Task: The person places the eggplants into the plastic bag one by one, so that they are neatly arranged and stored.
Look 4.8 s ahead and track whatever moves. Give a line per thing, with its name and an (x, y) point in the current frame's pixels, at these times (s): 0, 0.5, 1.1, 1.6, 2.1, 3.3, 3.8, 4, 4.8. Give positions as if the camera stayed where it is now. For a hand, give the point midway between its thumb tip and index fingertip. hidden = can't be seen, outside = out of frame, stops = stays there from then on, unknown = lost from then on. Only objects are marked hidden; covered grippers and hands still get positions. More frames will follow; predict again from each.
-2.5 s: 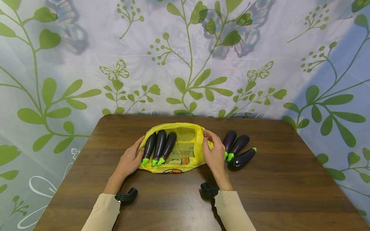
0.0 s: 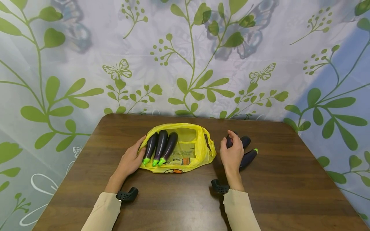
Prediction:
right hand: (229, 135) (238, 135) (249, 138) (253, 141) (252, 143) (252, 146) stops

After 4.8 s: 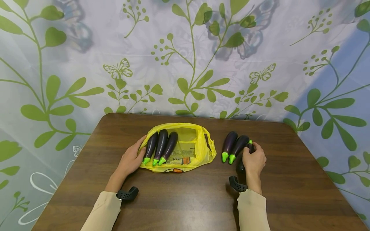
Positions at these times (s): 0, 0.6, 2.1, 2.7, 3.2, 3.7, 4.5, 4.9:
purple eggplant with green stem: (246, 156) (246, 154) (243, 145) (239, 145) (234, 146) (231, 145) (227, 143) (224, 143)
right hand: (254, 146) (254, 144) (250, 137) (245, 135) (240, 134) (237, 133) (233, 133) (229, 133)

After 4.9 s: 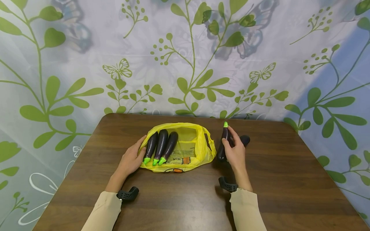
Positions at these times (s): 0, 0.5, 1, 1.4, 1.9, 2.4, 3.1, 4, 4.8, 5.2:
purple eggplant with green stem: (224, 142) (220, 143) (217, 144) (215, 144) (211, 144) (207, 146) (203, 147) (195, 149) (191, 150) (187, 150)
right hand: (229, 132) (226, 133) (221, 133) (219, 134) (213, 135) (208, 136) (206, 137) (197, 140) (194, 143) (190, 145)

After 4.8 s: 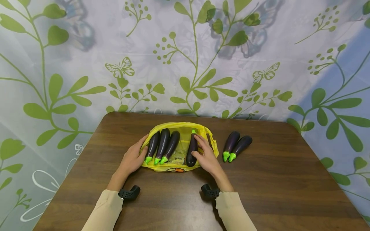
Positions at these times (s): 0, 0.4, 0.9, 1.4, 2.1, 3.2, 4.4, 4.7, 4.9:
purple eggplant with green stem: (193, 150) (189, 150) (186, 150) (184, 150) stops
right hand: (196, 143) (191, 145) (189, 146) (187, 149) (185, 149) (187, 148) (193, 147) (195, 145) (197, 144)

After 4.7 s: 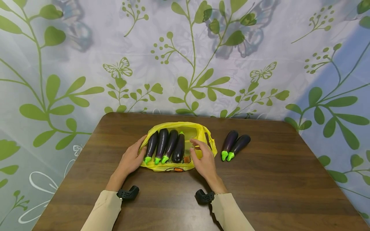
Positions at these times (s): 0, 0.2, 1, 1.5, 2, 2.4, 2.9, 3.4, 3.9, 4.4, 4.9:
right hand: (193, 145) (195, 144) (202, 141) (208, 140) (212, 139) (216, 137) (222, 136) (229, 136) (238, 136) (244, 138) (244, 140)

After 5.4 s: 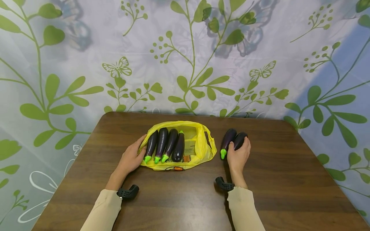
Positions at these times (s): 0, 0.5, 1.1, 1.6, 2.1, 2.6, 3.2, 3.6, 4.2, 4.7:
purple eggplant with green stem: (238, 143) (238, 143) (237, 142) (238, 142) (240, 140) (239, 140) (238, 138) (236, 138) (233, 136) (230, 134)
right hand: (243, 139) (242, 140) (241, 141) (242, 141) (243, 141) (243, 139) (243, 138) (243, 137) (240, 136) (236, 135)

